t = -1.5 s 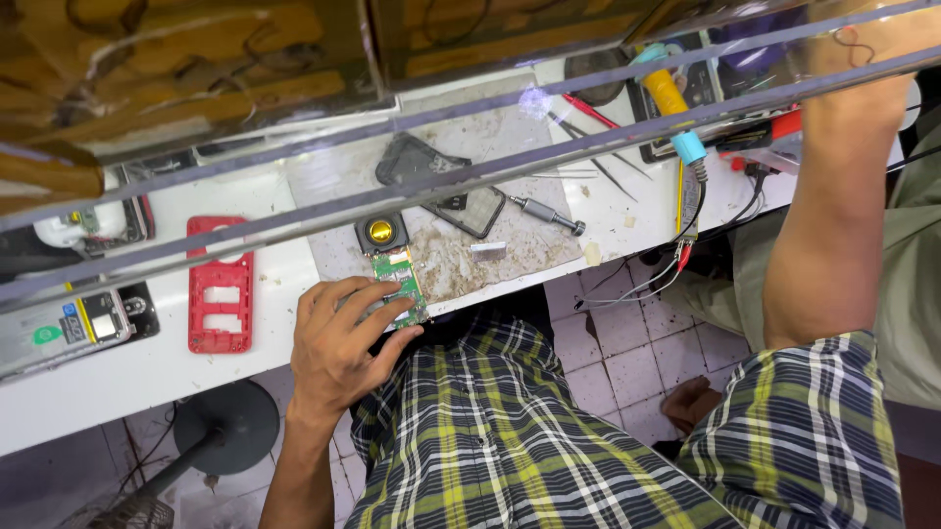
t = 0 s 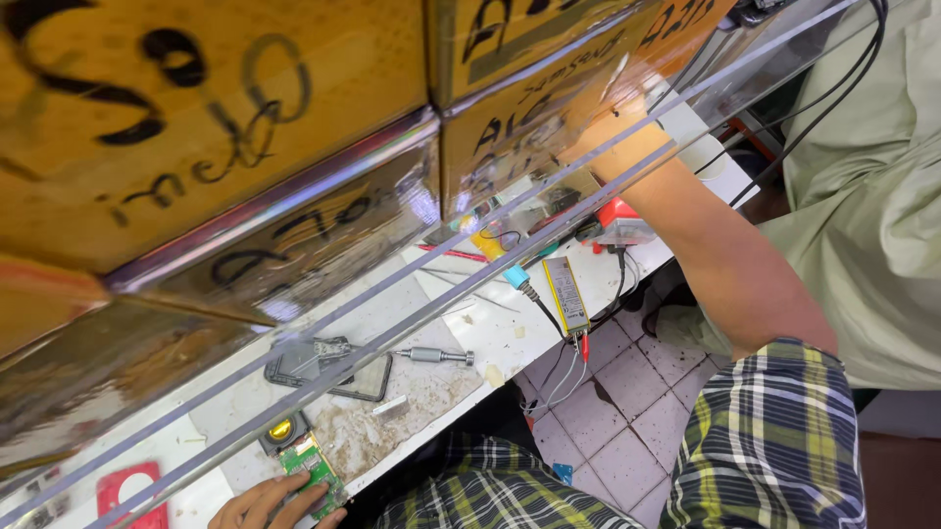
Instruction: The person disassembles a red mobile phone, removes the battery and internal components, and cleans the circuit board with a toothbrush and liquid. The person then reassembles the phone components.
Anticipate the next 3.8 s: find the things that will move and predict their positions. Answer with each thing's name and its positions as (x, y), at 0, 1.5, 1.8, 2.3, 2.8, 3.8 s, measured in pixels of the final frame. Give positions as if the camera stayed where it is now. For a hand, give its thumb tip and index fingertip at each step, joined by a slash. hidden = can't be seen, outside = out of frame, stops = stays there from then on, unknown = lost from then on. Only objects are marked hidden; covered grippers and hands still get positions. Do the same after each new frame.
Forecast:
silver precision screwdriver: (432, 356) (446, 361) (428, 347) (447, 324) (466, 301) (466, 301)
left hand: (339, 504)/(318, 486) (361, 502)/(338, 479) (364, 496)/(342, 475) (363, 494)/(341, 473) (365, 493)/(343, 473) (353, 498)/(334, 476)
right hand: (558, 97)/(553, 89) (449, 364)/(450, 339) (438, 349)/(431, 320) (458, 296)/(462, 278) (425, 397)/(422, 382) (752, 327)/(773, 319)

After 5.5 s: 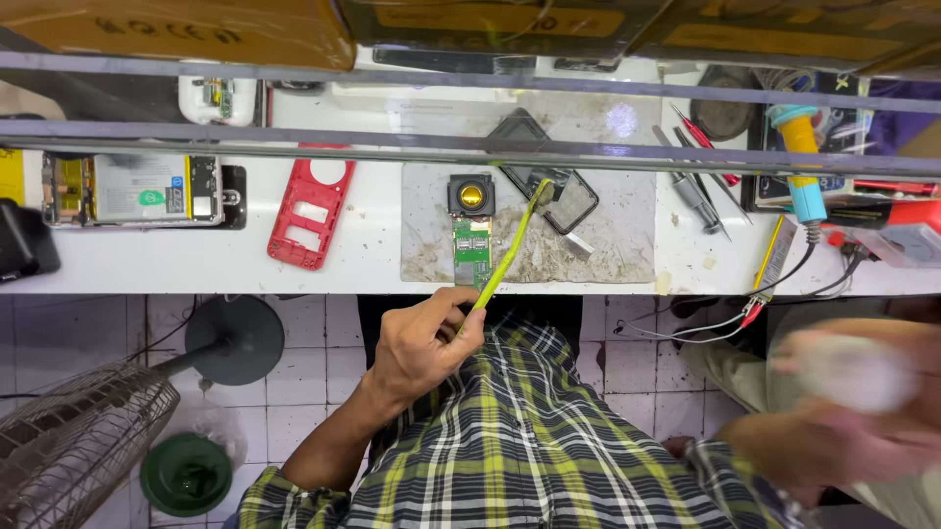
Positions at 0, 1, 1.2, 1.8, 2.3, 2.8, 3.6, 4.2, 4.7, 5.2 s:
yellow-green toothbrush: (506, 260) (512, 285) (517, 293) (479, 295) (457, 297) (457, 299) (457, 301) (467, 296) (493, 291) (621, 299)
translucent squeeze bottle: (853, 372) (641, 222) (641, 222) (641, 222) (585, 282) (582, 282) (588, 283) (596, 265) (659, 194) (659, 194)
left hand: (482, 314)/(475, 296) (472, 330)/(474, 318) (478, 338)/(480, 324) (438, 338)/(438, 325) (419, 343)/(416, 331) (426, 340)/(422, 329) (426, 342)/(422, 328) (424, 341)/(426, 330) (453, 342)/(463, 328) (498, 321)/(485, 261)
right hand: (725, 326)/(789, 305) (629, 249)/(696, 244) (575, 260)/(583, 254) (637, 299)/(656, 273) (563, 296)/(600, 256) (562, 289)/(594, 262) (563, 287)/(594, 265) (584, 278)/(619, 253) (638, 195)/(717, 179) (590, 293)/(594, 273)

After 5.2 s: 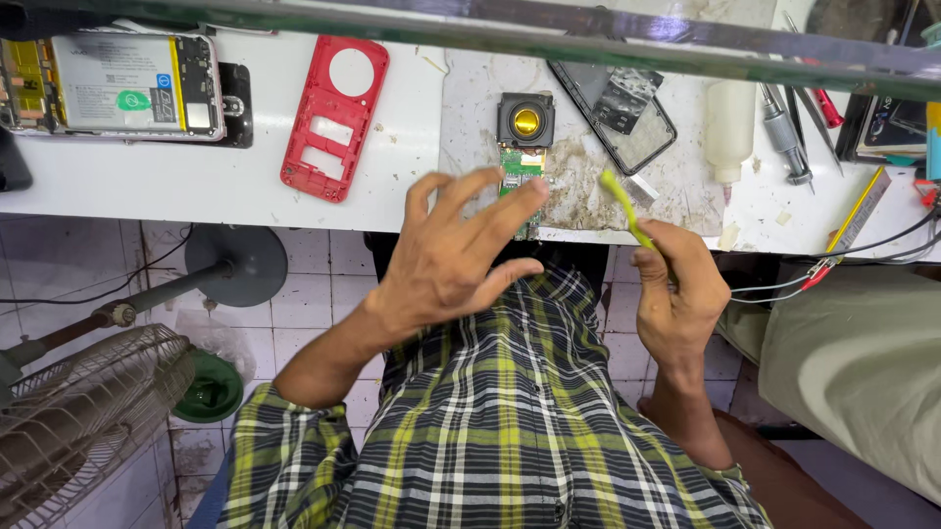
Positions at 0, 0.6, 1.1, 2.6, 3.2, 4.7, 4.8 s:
yellow-green toothbrush: (650, 247) (628, 249) (630, 219) (610, 219) (612, 255) (616, 307) (598, 314)
left hand: (539, 271)/(535, 202) (533, 253)/(534, 163) (535, 250)/(535, 162) (535, 251)/(530, 169) (535, 255)/(530, 170) (547, 264)/(559, 189) (539, 257)/(553, 192)
right hand: (643, 244)/(651, 223) (621, 253)/(594, 240) (625, 232)/(589, 218) (609, 234)/(586, 227) (607, 255)/(601, 253) (604, 306)/(615, 278) (593, 314)/(598, 285)

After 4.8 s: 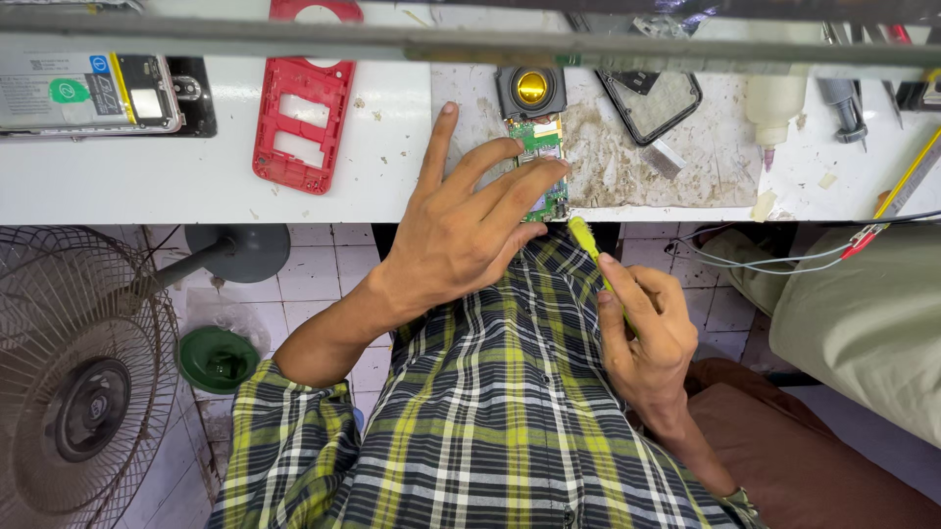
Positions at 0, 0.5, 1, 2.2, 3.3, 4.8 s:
yellow-green toothbrush: (615, 291) (608, 269) (610, 278) (653, 255) (511, 232) (515, 239)
translucent squeeze bottle: (775, 96) (775, 96) (775, 96) (775, 96) (909, 93) (666, 237)
left hand: (549, 234)/(564, 163) (564, 226)/(568, 161) (563, 225)/(561, 161) (546, 242)/(545, 183) (519, 286)/(503, 286) (509, 286)/(499, 285)
right hand: (608, 290)/(614, 260) (602, 287)/(593, 244) (602, 288)/(591, 239) (666, 268)/(670, 224) outside/(917, 31) (648, 215)/(711, 171)

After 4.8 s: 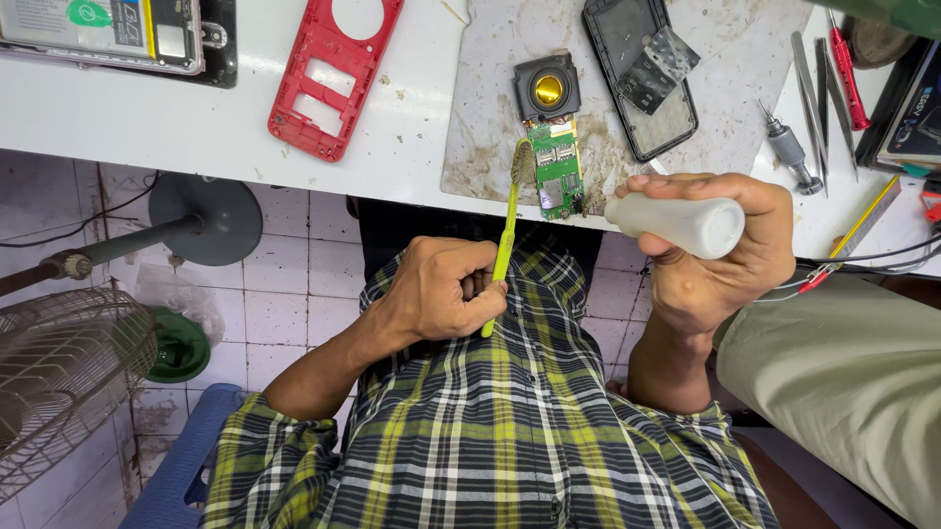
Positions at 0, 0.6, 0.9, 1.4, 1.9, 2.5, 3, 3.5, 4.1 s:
translucent squeeze bottle: (676, 222) (692, 233) (696, 227) (686, 245) (677, 248) (692, 223) (714, 236) (716, 230) (711, 252)
right hand: (640, 223)/(699, 190) (660, 217)/(727, 203) (663, 200)/(734, 194) (652, 228)/(722, 212) (643, 247)/(711, 215) (652, 200)/(726, 184) (676, 201)/(755, 198) (676, 206)/(759, 192) (674, 250)/(748, 212)

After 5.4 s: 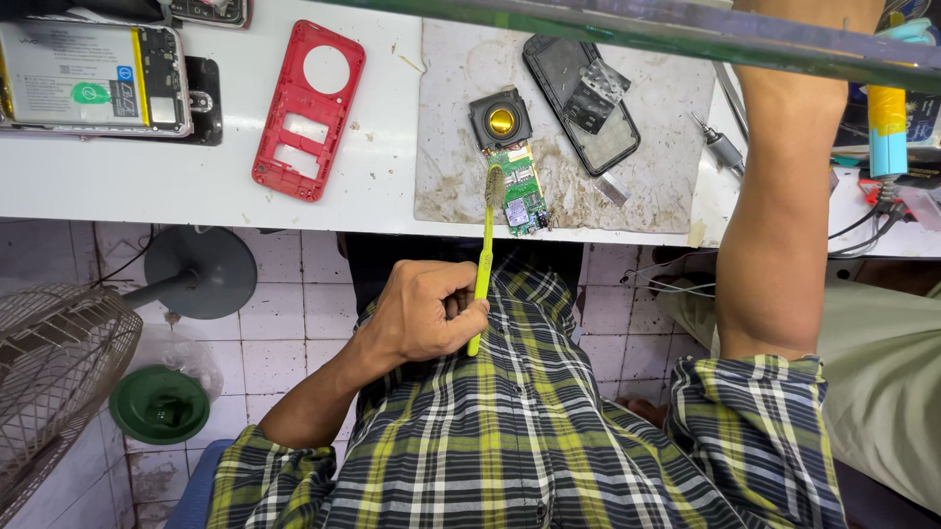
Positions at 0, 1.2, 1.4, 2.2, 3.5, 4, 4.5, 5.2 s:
yellow-green toothbrush: (485, 260) (572, 267) (567, 276) (560, 278) (567, 287) (617, 238) (632, 188) (628, 186)
left hand: (480, 304)/(464, 305) (519, 247)/(509, 179) (519, 245)/(507, 179) (521, 243)/(509, 175) (518, 251)/(506, 172) (525, 255)/(508, 167) (533, 243)/(511, 167) (530, 244)/(508, 168)
right hand: (738, 19)/(744, 28) (565, 290)/(566, 234) (557, 298)/(560, 246) (559, 304)/(548, 232) (563, 305)/(549, 241) (600, 239)/(552, 203) (602, 201)/(553, 191) (593, 199)/(546, 190)

